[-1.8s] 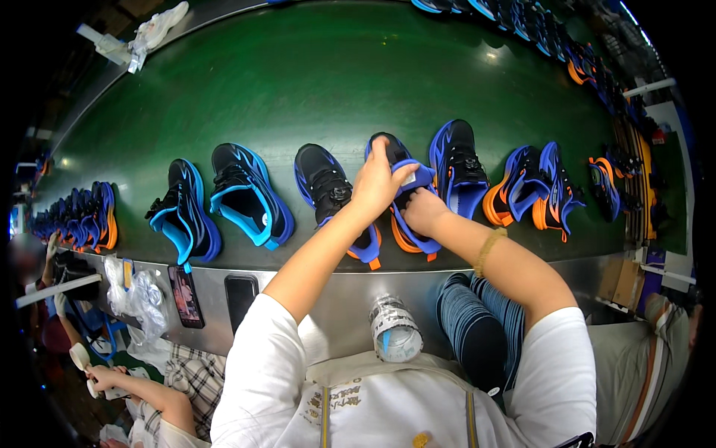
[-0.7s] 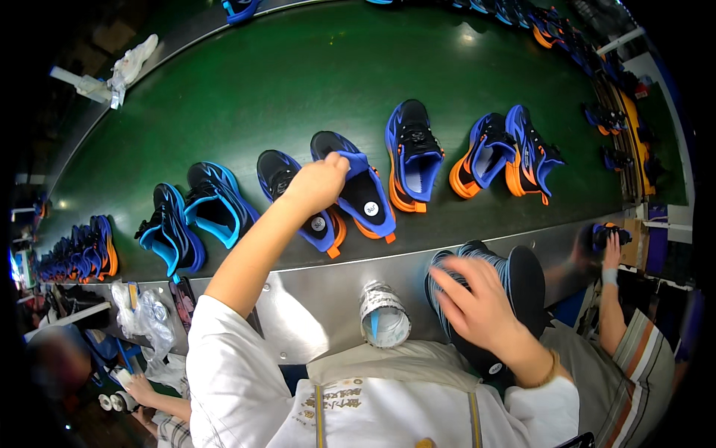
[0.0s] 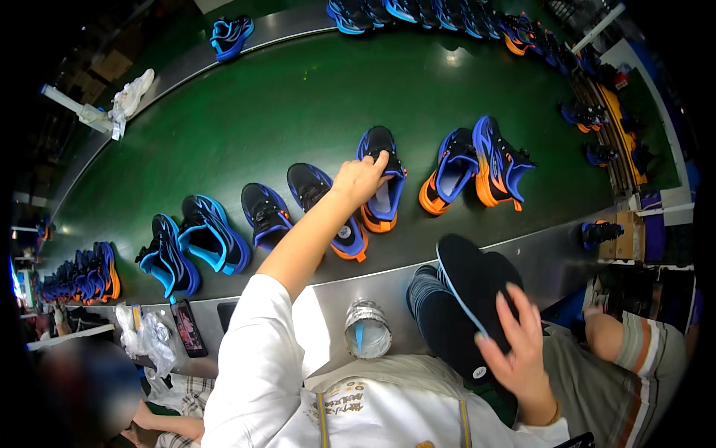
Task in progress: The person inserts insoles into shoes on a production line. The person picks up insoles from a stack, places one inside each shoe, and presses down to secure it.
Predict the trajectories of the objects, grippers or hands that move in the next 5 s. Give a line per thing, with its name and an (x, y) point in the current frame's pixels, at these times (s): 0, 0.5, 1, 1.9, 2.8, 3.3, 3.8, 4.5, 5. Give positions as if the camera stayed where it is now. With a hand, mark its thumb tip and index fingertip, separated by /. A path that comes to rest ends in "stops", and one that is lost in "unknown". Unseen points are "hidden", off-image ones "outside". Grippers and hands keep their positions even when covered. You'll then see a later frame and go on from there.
black, blue and orange sneaker: (380, 179) (389, 194) stops
black, blue and orange sneaker: (450, 170) (450, 170) (450, 170) (450, 170) (450, 170) (450, 170) (450, 170) (445, 183) (431, 189)
black insole with blue underside: (475, 289) (400, 199) (407, 204) (404, 198) (403, 202) (402, 212) stops
black insole with blue underside: hidden hidden hidden hidden hidden hidden (534, 266) (559, 245) (442, 191)
left hand: (391, 178)/(382, 156) (398, 162)/(384, 175) (391, 165)/(377, 176) (390, 167)/(378, 180) (395, 171)/(379, 178) (392, 187)/(384, 167) (375, 190)/(369, 178) (452, 163)/(441, 151) (439, 168)/(424, 174)
right hand: (480, 338)/(499, 297) (413, 218)/(415, 217) (420, 225)/(424, 220) (401, 210)/(405, 210) (410, 225)/(404, 212) (424, 254)/(420, 236) (461, 283)/(442, 262) (570, 288)/(576, 274) (451, 210)/(453, 210)

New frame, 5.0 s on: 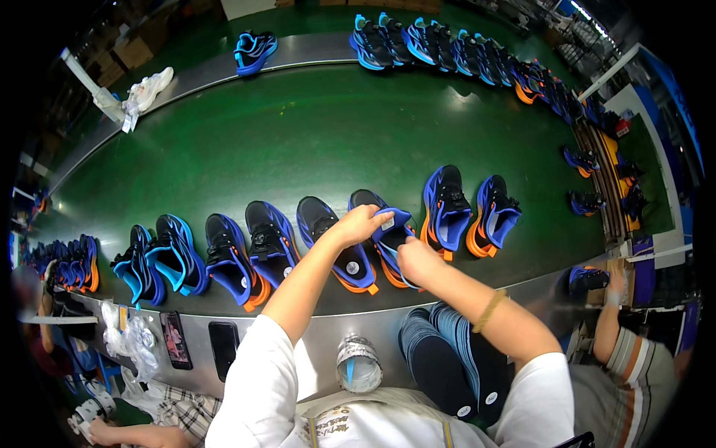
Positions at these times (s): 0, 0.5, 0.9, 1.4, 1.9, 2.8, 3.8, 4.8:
black, blue and orange sneaker: (446, 211) (446, 211) (446, 211) (446, 211) (446, 211) (441, 214) (422, 223) (421, 221)
black insole with blue underside: (394, 239) (395, 246) (390, 244) (391, 246) (397, 256) stops
black insole with blue underside: hidden hidden hidden hidden (451, 367) (460, 366) (430, 230) (430, 223)
left hand: (391, 214)/(379, 218) (391, 219)/(377, 221) (391, 222)/(377, 222) (388, 215)/(378, 205) (390, 243)/(379, 232) (442, 208)/(443, 192) (420, 187)/(407, 203) (432, 197)/(413, 208)
right hand: (402, 259)/(405, 258) (410, 269)/(411, 268) (392, 255)/(396, 253) (404, 273)/(408, 266) (419, 294)/(415, 283) (459, 401)/(480, 381) (447, 257)/(447, 253) (427, 237)/(429, 237)

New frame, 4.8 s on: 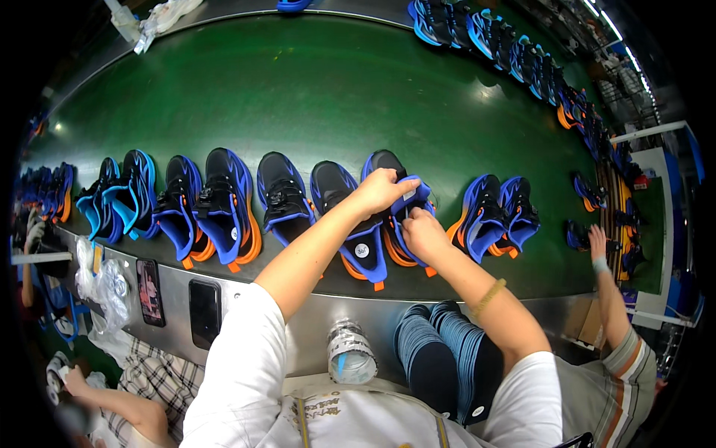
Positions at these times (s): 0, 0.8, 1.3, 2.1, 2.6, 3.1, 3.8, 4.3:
black, blue and orange sneaker: (479, 216) (479, 216) (479, 216) (481, 222) (456, 230) (449, 229) stops
black insole with blue underside: (412, 213) (414, 225) (415, 233) (437, 245) stops
black insole with blue underside: hidden hidden (494, 367) (507, 361) (549, 305) (463, 232) (459, 229) hidden
left hand: (419, 182)/(395, 191) (423, 199)/(397, 202) (416, 200)/(410, 184) (496, 219)/(499, 197) (482, 205)/(461, 198) (474, 210)/(450, 214) (475, 215)/(451, 214) (474, 218)/(449, 218)
right hand: (405, 228)/(406, 229) (405, 227)/(402, 221) (409, 266)/(422, 257) (498, 383)/(518, 358) (554, 318)/(552, 315) (461, 244)/(462, 244) (451, 242)/(453, 242) (450, 250)/(450, 244)

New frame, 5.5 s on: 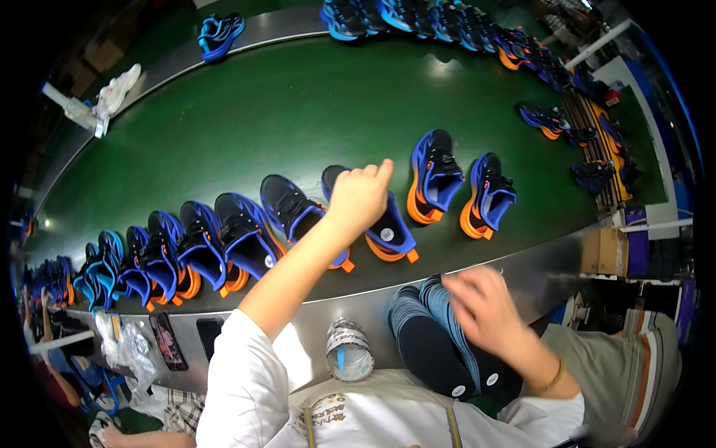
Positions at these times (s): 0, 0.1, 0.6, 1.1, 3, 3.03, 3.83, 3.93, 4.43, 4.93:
black, blue and orange sneaker: (434, 177) (434, 177) (421, 190) (419, 197) (414, 195) (415, 196) (412, 198) (413, 198) (413, 196) (414, 204)
black insole with blue underside: (431, 356) (433, 353) (463, 350) (467, 207) (426, 201) (427, 201) (437, 213) (438, 215) (446, 225) (446, 225)
left hand: (379, 186)/(385, 163) (417, 190)/(422, 175) (454, 234)/(445, 217) (425, 170)/(403, 175) (424, 176)/(409, 188) (425, 177)/(410, 187) (423, 185)/(418, 170) (423, 188)/(416, 170) (415, 186)/(411, 179) (418, 197)/(413, 192)
right hand: (455, 304)/(450, 284) (454, 356)/(459, 338) (470, 394)/(491, 375) (487, 235)/(489, 235) (436, 224)/(428, 216) (434, 224)/(427, 215) (425, 216)/(420, 210) (424, 213)/(420, 208) (440, 231)/(434, 224) (453, 248)/(451, 241)

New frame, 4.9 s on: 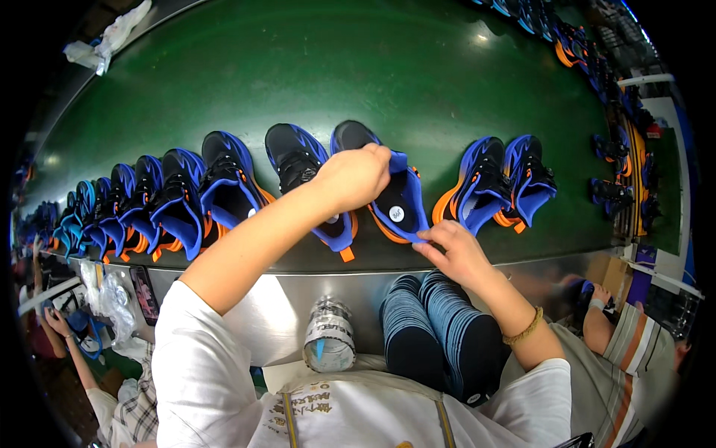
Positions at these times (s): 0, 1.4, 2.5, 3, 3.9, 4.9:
black, blue and orange sneaker: (472, 185) (472, 185) (449, 186) (449, 186) (450, 184) (448, 192)
black insole with blue underside: hidden hidden (519, 284) (487, 232) (463, 189) hidden
left hand: (382, 175)/(377, 168) (401, 211)/(401, 209) (465, 156)/(435, 163) (464, 162)/(439, 166) (469, 167)/(443, 168) (468, 176)/(443, 172)
right hand: (420, 251)/(422, 240) (436, 252)/(434, 236) (513, 271)/(511, 271) (484, 223)/(485, 224) (453, 201)/(454, 199) (456, 216)/(447, 200)

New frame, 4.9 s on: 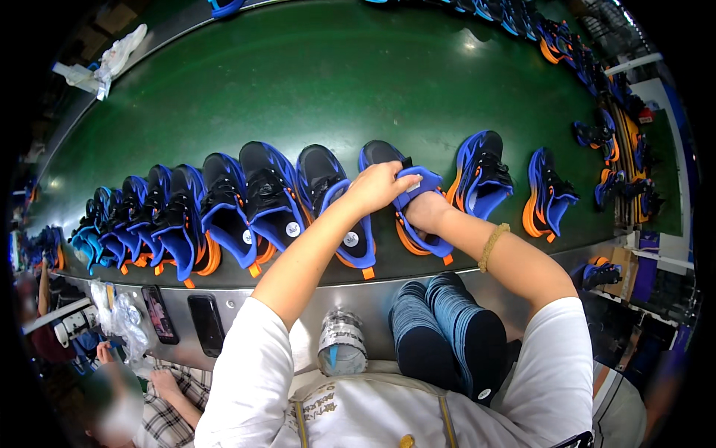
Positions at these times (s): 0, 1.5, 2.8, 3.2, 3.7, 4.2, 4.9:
black, blue and orange sneaker: (480, 176) (480, 176) (497, 196) (490, 193) (488, 195) (485, 194) (494, 195)
black insole with blue underside: (431, 358) (443, 343) (498, 207) (490, 202) (490, 195) (483, 196) (488, 216)
left hand: (418, 181)/(396, 179) (382, 356)/(388, 348) (499, 165)/(481, 172) (500, 174)/(484, 163) (501, 177)/(489, 161) (499, 179)/(489, 163) (490, 186)/(490, 168)
right hand: (418, 221)/(410, 205) (457, 385)/(468, 367) (517, 230)/(516, 227) (492, 220)/(497, 213) (486, 214)/(483, 212) (481, 218)/(479, 215) (497, 254)/(496, 239)

